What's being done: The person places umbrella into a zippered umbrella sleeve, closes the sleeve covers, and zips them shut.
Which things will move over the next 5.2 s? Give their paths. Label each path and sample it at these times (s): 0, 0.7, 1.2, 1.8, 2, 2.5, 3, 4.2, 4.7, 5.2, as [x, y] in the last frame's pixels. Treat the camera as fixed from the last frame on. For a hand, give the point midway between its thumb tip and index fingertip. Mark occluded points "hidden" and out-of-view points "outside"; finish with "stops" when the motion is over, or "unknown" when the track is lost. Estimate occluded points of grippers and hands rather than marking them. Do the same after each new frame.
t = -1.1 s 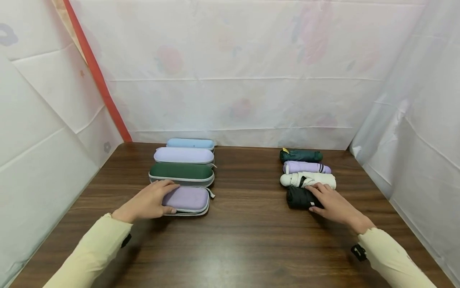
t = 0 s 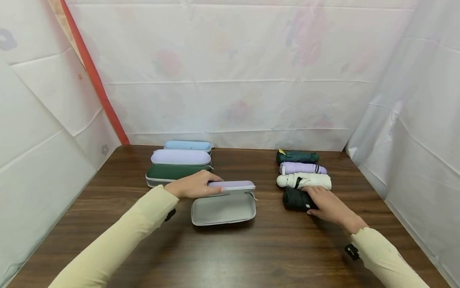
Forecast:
mauve rectangular zippered case: [225, 203] [236, 205] [238, 206] [237, 205] [239, 205] [241, 207] [241, 207] [243, 209] stops
black folded umbrella: [304, 200] [304, 200] [303, 202] [293, 206] [286, 209] [262, 215] [244, 214] [242, 216] stops
left hand: [219, 188] [233, 191] [234, 191] [234, 190] [235, 191] [238, 192] [238, 194] [240, 193] [240, 196] [241, 209]
right hand: [300, 201] [298, 200] [298, 202] [286, 206] [280, 209] [255, 214] [236, 213] [234, 215] [250, 209] [255, 205]

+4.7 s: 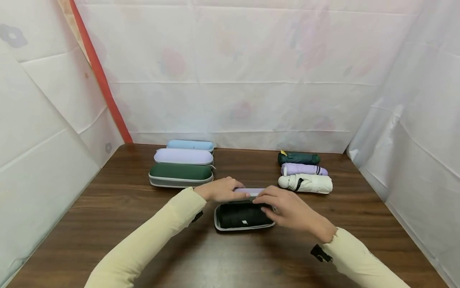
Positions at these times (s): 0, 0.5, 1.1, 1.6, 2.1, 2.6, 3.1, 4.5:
left hand: [242, 196] [243, 208] [241, 216] [228, 202] [223, 204] [220, 202] [210, 204] [208, 212]
right hand: [252, 208] [257, 205] [245, 216] [243, 218] [242, 219] [239, 218] [239, 218] [238, 214]

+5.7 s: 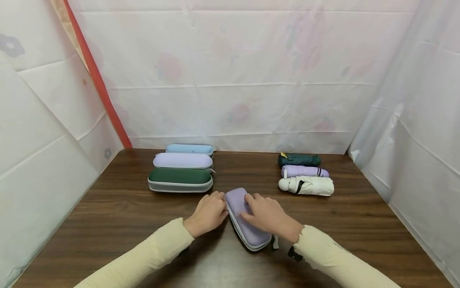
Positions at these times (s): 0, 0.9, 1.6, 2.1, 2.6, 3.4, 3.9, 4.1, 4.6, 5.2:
left hand: [219, 214] [218, 215] [221, 216] [221, 217] [220, 217] [213, 218] [206, 223] [203, 224] [205, 230] [209, 242]
right hand: [237, 209] [234, 213] [239, 216] [241, 218] [241, 218] [243, 218] stops

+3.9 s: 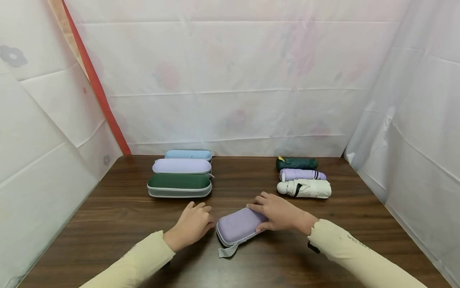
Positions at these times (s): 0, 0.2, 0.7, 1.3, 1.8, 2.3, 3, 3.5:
mauve rectangular zippered case: [244, 224] [243, 223] [244, 223] [245, 223] [246, 222] [246, 221] [247, 221] [247, 205]
left hand: [206, 227] [203, 228] [205, 234] [210, 246] [217, 246] [212, 229] [218, 222] [218, 204]
right hand: [245, 220] [245, 221] [245, 221] [244, 221] [245, 220] [251, 220] [261, 219] [261, 205]

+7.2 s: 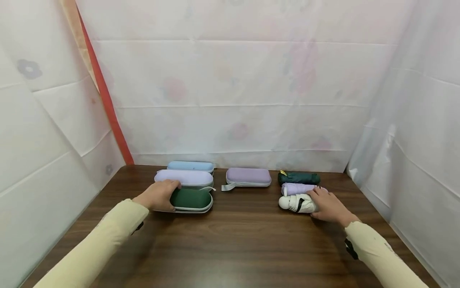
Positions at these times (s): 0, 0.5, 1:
dark green zippered case: [181, 200] [189, 202] [219, 206]
left hand: [170, 200] [181, 201] [212, 199]

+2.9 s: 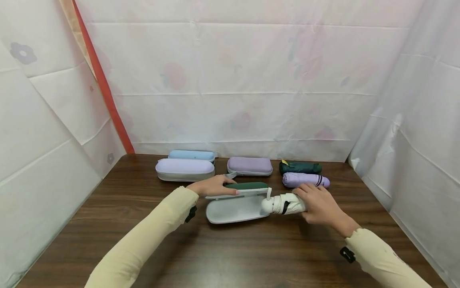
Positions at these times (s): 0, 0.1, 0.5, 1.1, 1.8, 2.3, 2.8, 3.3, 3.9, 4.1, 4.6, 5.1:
white folded umbrella: [290, 204] [287, 205] [274, 205] [263, 203] [247, 208] [242, 210] [242, 212] [242, 212] [242, 212] hidden hidden hidden
left hand: [232, 189] [233, 189] [236, 188] [236, 187] [236, 188] [237, 191] [237, 192] [238, 196] [239, 203] [239, 205] [239, 208] [228, 194]
right hand: [292, 203] [289, 204] [276, 204] [264, 204] [249, 205] [243, 210] [250, 207] [255, 200] [250, 205] [250, 206] [250, 206] [243, 206]

